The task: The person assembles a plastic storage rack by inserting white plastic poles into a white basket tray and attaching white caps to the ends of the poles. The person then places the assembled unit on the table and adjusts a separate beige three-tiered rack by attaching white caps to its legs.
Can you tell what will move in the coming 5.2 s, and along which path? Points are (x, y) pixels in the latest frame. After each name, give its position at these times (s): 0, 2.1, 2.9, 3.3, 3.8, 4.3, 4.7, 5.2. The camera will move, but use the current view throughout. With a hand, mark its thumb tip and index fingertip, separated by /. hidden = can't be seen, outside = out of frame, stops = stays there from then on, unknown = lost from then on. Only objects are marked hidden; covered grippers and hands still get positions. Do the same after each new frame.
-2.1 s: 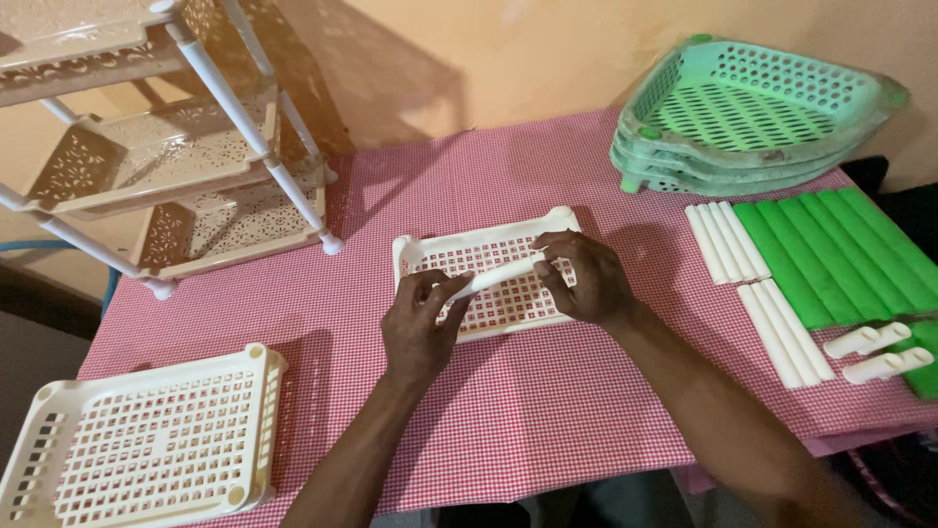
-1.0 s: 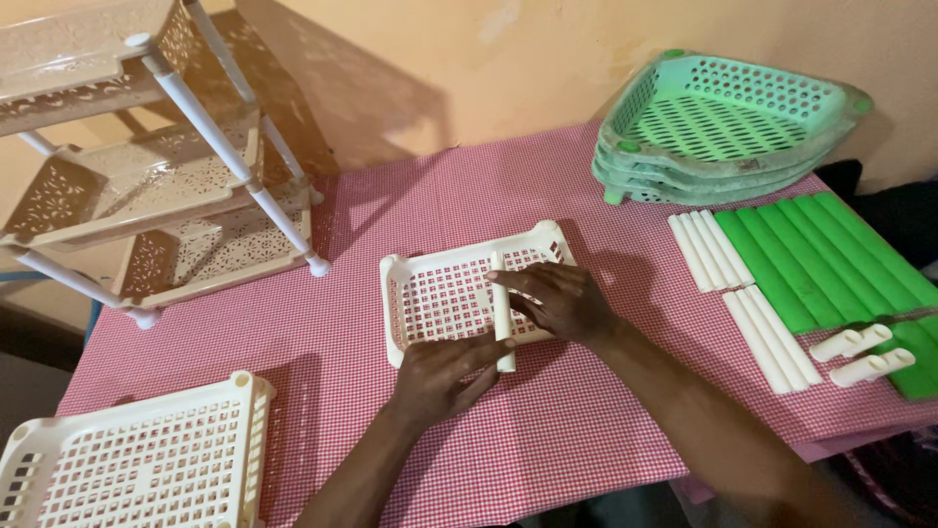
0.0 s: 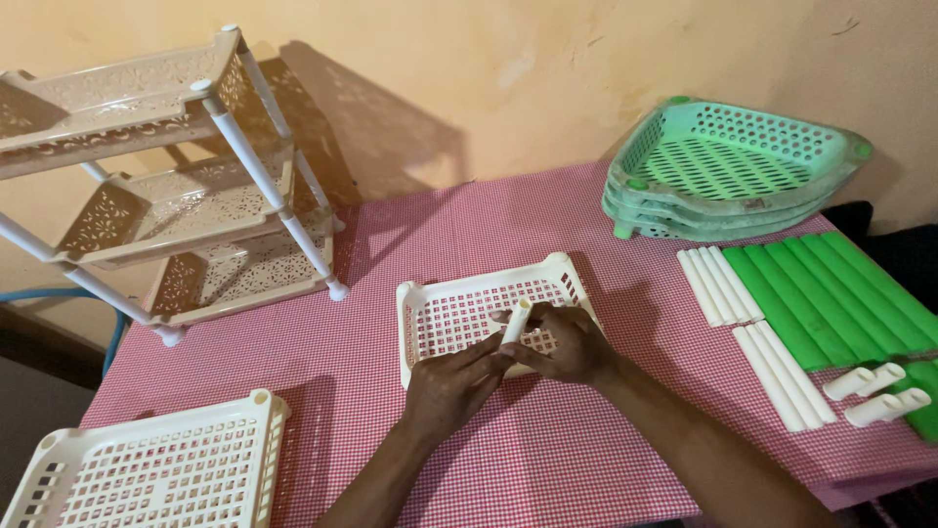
white plastic pole: (514, 326) (719, 355) (730, 367) (726, 370) (756, 396) (748, 393) (736, 379) (736, 379)
left hand: (503, 370)/(505, 361) outside (757, 378)/(744, 325) (753, 375)/(740, 332) (758, 382)/(743, 337) (757, 385)/(738, 341) (774, 378)/(764, 325) (616, 344)/(587, 273)
right hand: (508, 355)/(508, 320) (736, 379)/(740, 329) (746, 392)/(759, 395) (742, 386)/(756, 386) (787, 461)/(808, 435) (781, 454)/(794, 442) (783, 434)/(811, 399) (613, 386)/(636, 316)

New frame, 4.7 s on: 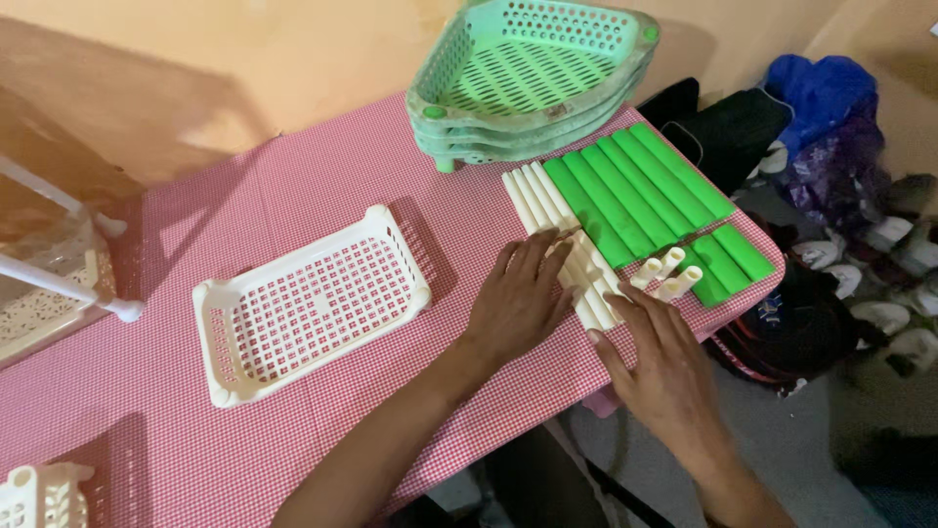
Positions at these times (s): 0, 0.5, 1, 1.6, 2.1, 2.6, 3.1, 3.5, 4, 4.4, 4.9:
white perforated basket tray: (317, 305) (317, 305) (317, 305) (282, 306) (230, 280) (232, 306) (227, 308) (240, 286) (242, 285) (242, 283) (250, 290)
left hand: (578, 290)/(563, 238) (388, 308)/(330, 239) (231, 346)/(168, 306) (211, 347)/(181, 318) (169, 344)/(108, 325) (148, 352)/(91, 342) (157, 353)/(98, 336) (171, 347)/(123, 333) (181, 346)/(125, 333) (182, 347)/(115, 332) (175, 349)/(113, 333)
right hand: (592, 341)/(614, 300) (392, 354)/(388, 276) (300, 319)/(291, 251) (329, 265)/(349, 208) (324, 251)/(336, 192) (344, 248)/(357, 223) (339, 255)/(347, 230) (329, 258)/(342, 235) (332, 263)/(341, 233) (335, 260)/(340, 225) (336, 255)/(347, 235)

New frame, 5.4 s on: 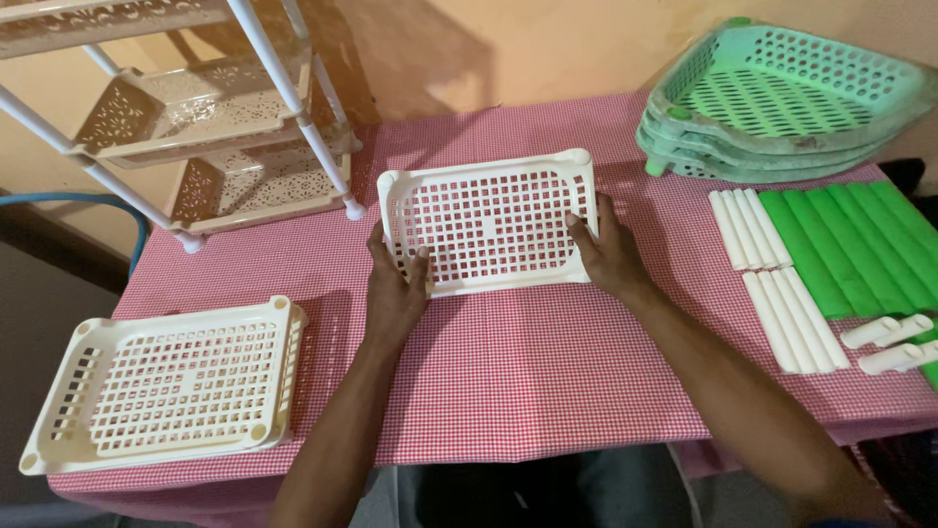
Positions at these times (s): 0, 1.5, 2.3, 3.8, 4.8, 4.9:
white perforated basket tray: (490, 224) (492, 223) (495, 195) (495, 201) stops
left hand: (422, 252)/(379, 223) (414, 250)/(376, 224) (391, 241)/(392, 226) stops
right hand: (571, 220)/(580, 200) (590, 212)/(585, 202) (609, 199)/(598, 198) (611, 206)/(585, 188) (602, 208)/(591, 182) (601, 211)/(593, 182)

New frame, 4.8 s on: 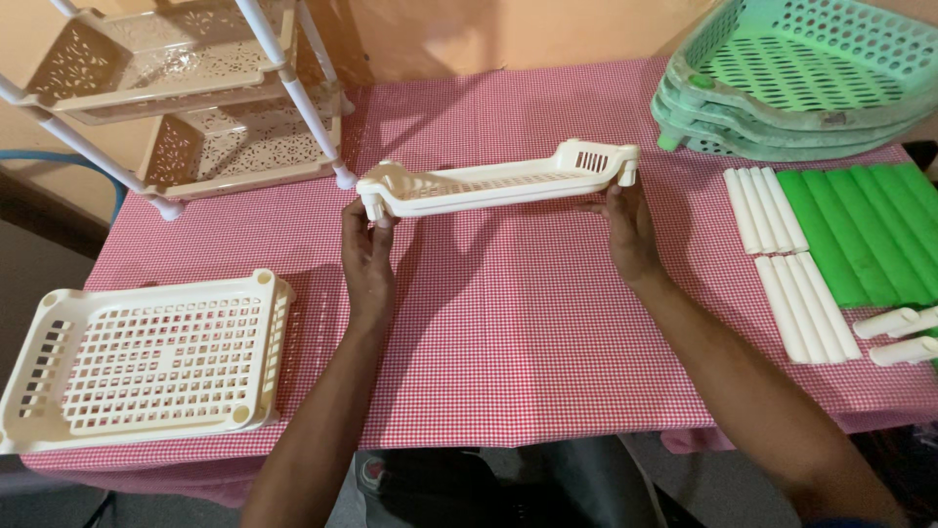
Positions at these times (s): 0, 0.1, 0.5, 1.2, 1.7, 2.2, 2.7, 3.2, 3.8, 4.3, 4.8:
white perforated basket tray: (498, 180) (499, 179) (489, 181) (506, 195) (521, 188) (512, 195) (506, 186) (484, 127) (447, 164) (425, 187) (475, 222)
left hand: (385, 213)/(382, 196) (383, 212)/(381, 196) (362, 214)/(354, 186) (417, 222)/(378, 187) (474, 254)/(444, 200) (468, 255)/(441, 206) (466, 254)/(436, 211) (467, 258)/(448, 230) (490, 281)/(492, 262) (371, 218)/(337, 191) (422, 223)/(397, 188)
right hand: (615, 186)/(604, 157) (615, 189)/(606, 156) (614, 198)/(633, 146) (585, 245)/(637, 185) (568, 234)/(611, 193) (555, 246)/(605, 192) (552, 248)/(604, 193) (590, 226)/(603, 195) (530, 270)/(522, 248) (565, 241)/(561, 212) (593, 211)/(588, 158)

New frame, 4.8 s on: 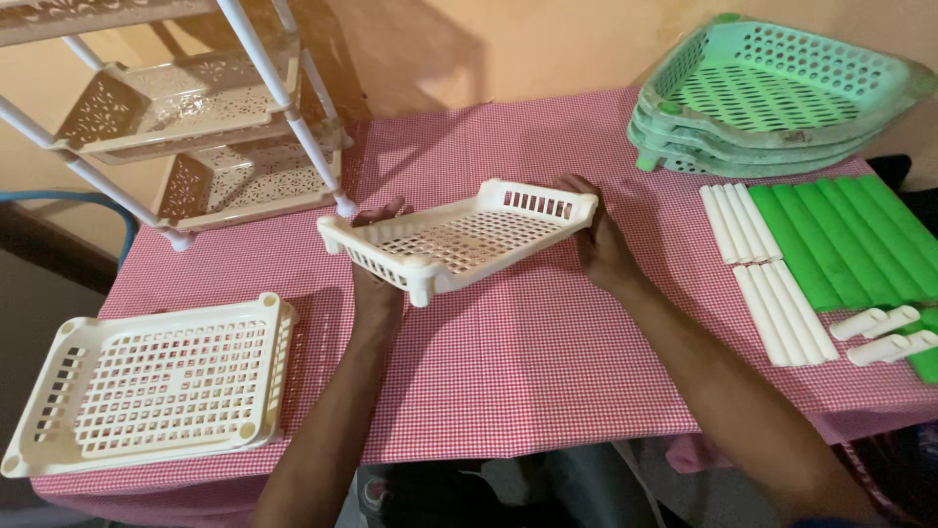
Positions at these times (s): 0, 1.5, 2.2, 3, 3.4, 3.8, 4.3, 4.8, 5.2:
white perforated basket tray: (462, 238) (511, 214) (492, 200) (496, 211) (496, 208) (517, 217) (515, 207) (498, 200) (502, 211)
left hand: (411, 239)/(388, 208) (455, 264)/(389, 218) (428, 250)/(374, 216) (436, 255)/(378, 216) (432, 255)/(367, 219) (430, 252)/(396, 212) (460, 273)/(366, 226) (419, 245)/(376, 220) (419, 247)/(377, 216)
right hand: (574, 225)/(567, 176) (565, 226)/(570, 193) (571, 206)/(617, 164) (549, 224)/(604, 160) (552, 221)/(584, 174) (539, 244)/(550, 195) (548, 233)/(581, 195) (561, 229)/(642, 181) (559, 218)/(605, 160)

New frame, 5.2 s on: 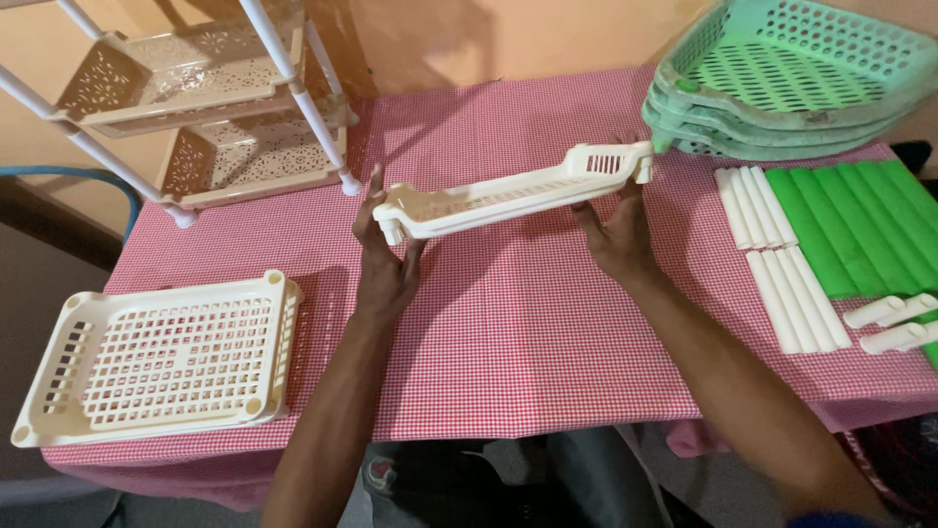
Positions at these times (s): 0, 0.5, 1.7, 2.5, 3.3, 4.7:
white perforated basket tray: (513, 192) (511, 187) (494, 157) (527, 122) (481, 160) (467, 204)
left hand: (429, 228)/(386, 195) (417, 222)/(379, 186) (449, 235)/(389, 169) (453, 239)/(383, 177) (449, 237)/(416, 195) (326, 254)/(326, 221)
right hand: (570, 200)/(619, 141) (584, 191)/(620, 143) (608, 180)/(593, 198) (563, 210)/(585, 183) (533, 239)/(558, 181) (598, 182)/(574, 152)

